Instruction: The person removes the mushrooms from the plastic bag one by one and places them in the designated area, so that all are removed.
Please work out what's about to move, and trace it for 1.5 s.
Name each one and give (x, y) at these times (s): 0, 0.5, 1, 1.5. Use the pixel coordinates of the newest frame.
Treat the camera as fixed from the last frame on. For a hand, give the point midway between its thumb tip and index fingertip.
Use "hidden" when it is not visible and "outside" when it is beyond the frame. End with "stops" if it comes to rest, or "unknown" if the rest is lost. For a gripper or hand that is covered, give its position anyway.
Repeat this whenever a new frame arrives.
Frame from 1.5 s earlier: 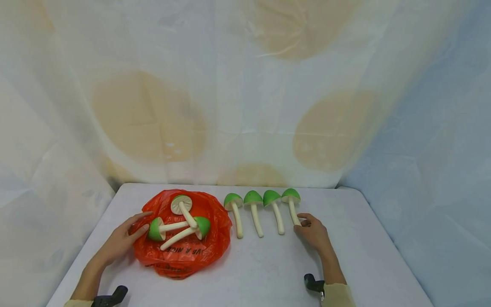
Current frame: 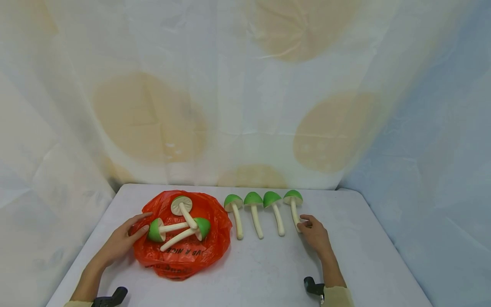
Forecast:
right hand: (300, 220) (301, 216) (285, 201) (255, 199)

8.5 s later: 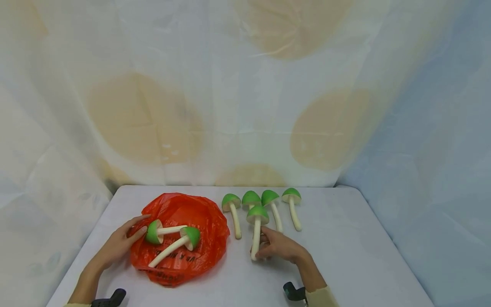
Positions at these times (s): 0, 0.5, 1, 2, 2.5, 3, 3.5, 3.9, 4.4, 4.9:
green-capped toy mushroom: (257, 229) (252, 244) (250, 243) (251, 241) stops
right hand: (256, 246) (256, 262) (255, 262) (255, 254) (254, 254) (253, 253) (254, 252) (246, 246) (218, 243) (188, 250)

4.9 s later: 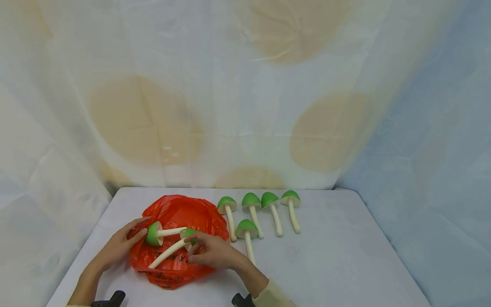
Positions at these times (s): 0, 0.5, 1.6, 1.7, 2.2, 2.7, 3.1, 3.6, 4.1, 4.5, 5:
green-capped toy mushroom: (179, 245) (178, 245) (181, 239) (183, 238) (189, 235) (188, 232) (190, 229) (196, 226) (210, 225) (229, 225) (246, 226)
right hand: (188, 252) (177, 253) (181, 246) (182, 244) (186, 241) (187, 241) (190, 239) (197, 235) (212, 233) (233, 233) (252, 233)

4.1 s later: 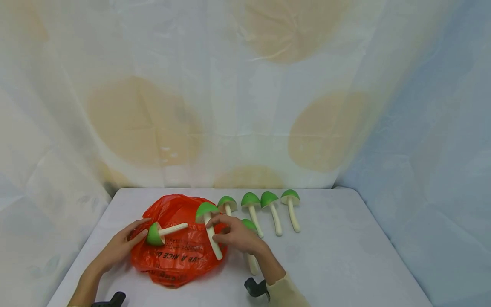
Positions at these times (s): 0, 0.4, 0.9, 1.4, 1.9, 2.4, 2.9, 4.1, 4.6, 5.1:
green-capped toy mushroom: (209, 225) (229, 225) (246, 225) (263, 225) (270, 233) (270, 237) stops
right hand: (211, 233) (233, 233) (251, 233) (267, 232) (273, 238) (272, 242) (273, 242) (273, 242) (274, 242) (257, 235)

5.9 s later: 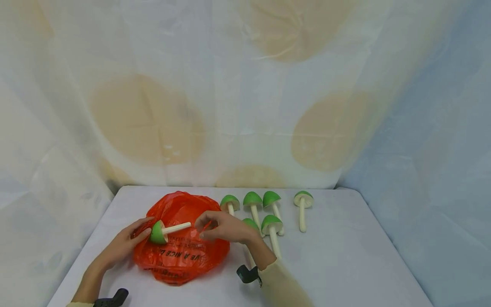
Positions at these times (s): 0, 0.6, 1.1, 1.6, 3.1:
green-capped toy mushroom: (166, 230) (167, 232) (168, 233) (167, 236) (183, 223)
right hand: (199, 233) (188, 224) (190, 231) (187, 235) (200, 233)

